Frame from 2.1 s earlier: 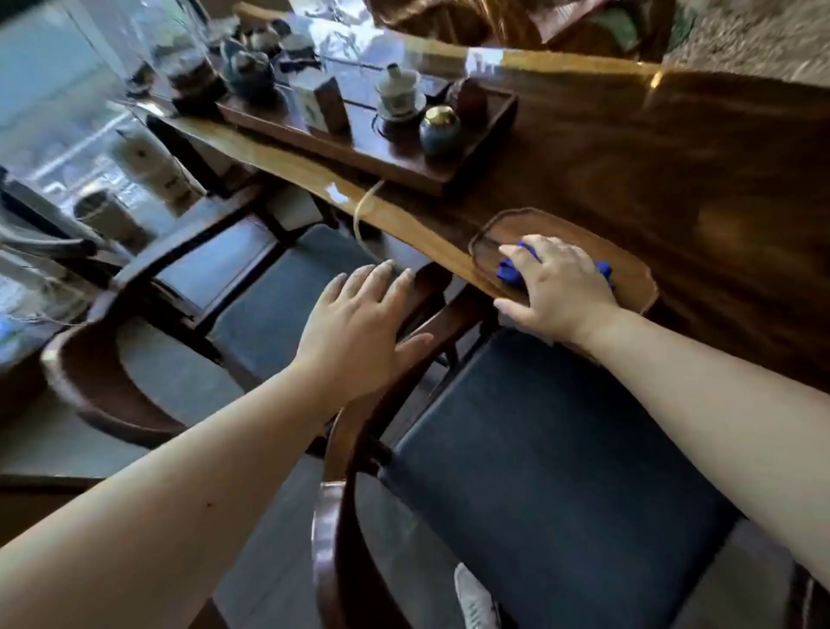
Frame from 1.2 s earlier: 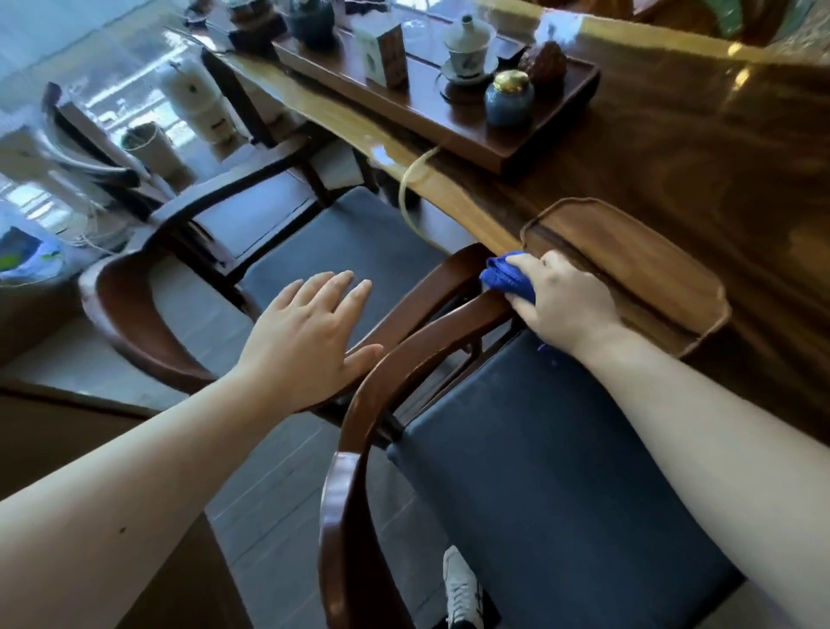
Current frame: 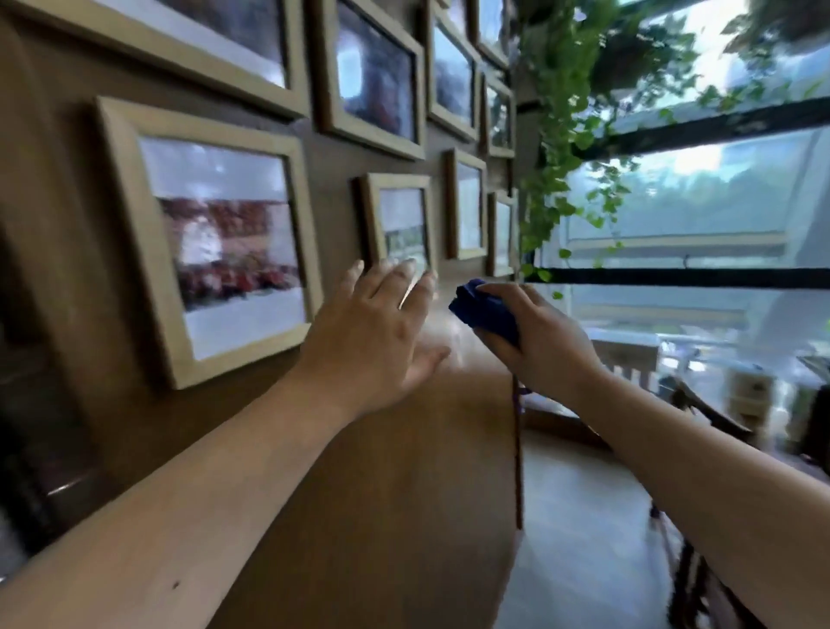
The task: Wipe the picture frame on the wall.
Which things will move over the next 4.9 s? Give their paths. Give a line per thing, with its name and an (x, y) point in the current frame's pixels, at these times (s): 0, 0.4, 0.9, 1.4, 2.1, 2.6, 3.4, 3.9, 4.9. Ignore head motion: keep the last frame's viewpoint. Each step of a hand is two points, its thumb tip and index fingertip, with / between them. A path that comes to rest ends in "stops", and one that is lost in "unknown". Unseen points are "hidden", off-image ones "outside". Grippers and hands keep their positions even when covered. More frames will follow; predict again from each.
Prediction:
blue cloth rag: (484, 311) (315, 225) (171, 167) (276, 191) (219, 245) (276, 285) (305, 304) outside outside
left hand: (445, 346)/(420, 278) (205, 269)/(138, 170) (170, 254)/(102, 103) (179, 255)/(120, 90) (183, 248)/(148, 107) (181, 253)/(142, 106) (178, 248)/(136, 106) (127, 3)/outside (139, 32)/outside
right hand: (474, 330)/(479, 288) (309, 246)/(309, 192) (169, 205)/(155, 147) (276, 217)/(279, 188) (235, 281)/(217, 236) (281, 319)/(268, 286) (312, 327)/(303, 301) outside outside

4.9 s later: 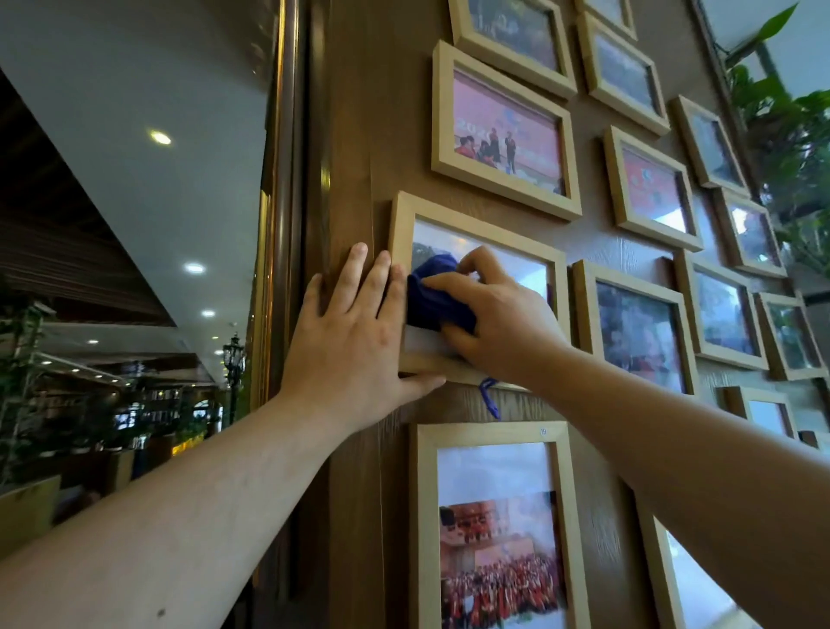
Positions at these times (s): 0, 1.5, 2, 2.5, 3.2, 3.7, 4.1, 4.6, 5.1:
blue cloth rag: (437, 296) (593, 339) (679, 323) (619, 310) (659, 330) (657, 357) (628, 375) (685, 387) (731, 478)
left hand: (449, 368)/(398, 260) (523, 401)/(484, 294) (643, 390)/(617, 292) (638, 391)/(603, 297) (625, 392)/(598, 303) (625, 392)/(597, 302) (626, 391)/(597, 303) (623, 392)/(594, 304) (694, 509)/(683, 427)
right hand: (438, 327)/(426, 279) (593, 361)/(584, 310) (685, 340)/(672, 301) (622, 322)/(616, 285) (661, 336)/(661, 309) (659, 372)/(650, 341) (627, 386)/(608, 358) (684, 394)/(670, 373) (730, 493)/(723, 457)

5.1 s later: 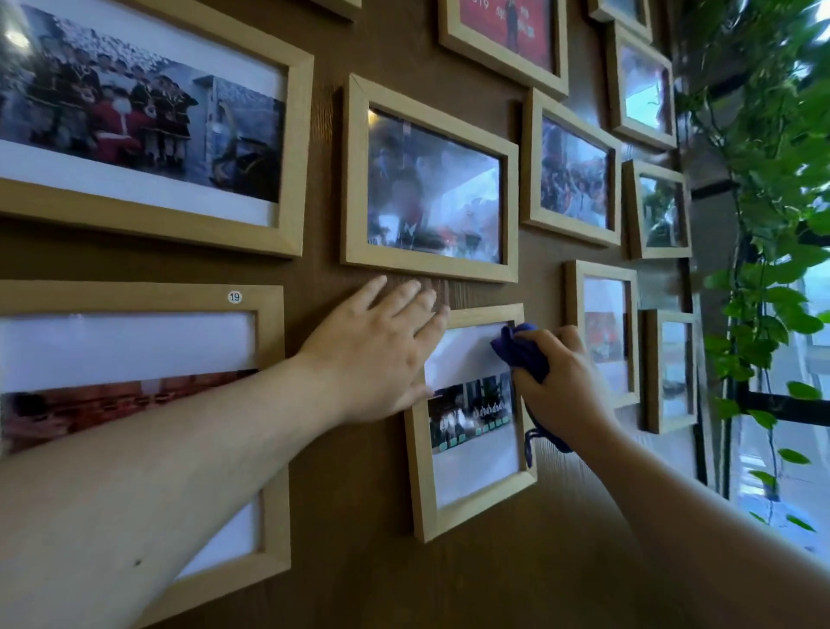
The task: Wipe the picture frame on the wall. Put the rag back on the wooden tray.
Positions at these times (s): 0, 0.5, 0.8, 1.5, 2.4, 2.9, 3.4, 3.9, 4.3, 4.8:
blue cloth rag: (521, 351) (445, 373) (504, 374) (470, 433) (465, 502) (519, 473) (611, 484) hidden hidden hidden
left hand: (440, 382)/(449, 293) (431, 392)/(444, 302) (435, 400)/(440, 301) (435, 400)/(441, 302) (431, 398)/(439, 302) (429, 396)/(439, 302) (509, 507)/(506, 407) outside unknown
right hand: (517, 366)/(520, 331) (438, 402)/(437, 356) (500, 393)/(504, 354) (469, 461)/(462, 421) (463, 521)/(447, 485) (519, 487)/(509, 457) (634, 516)/(607, 457) unknown

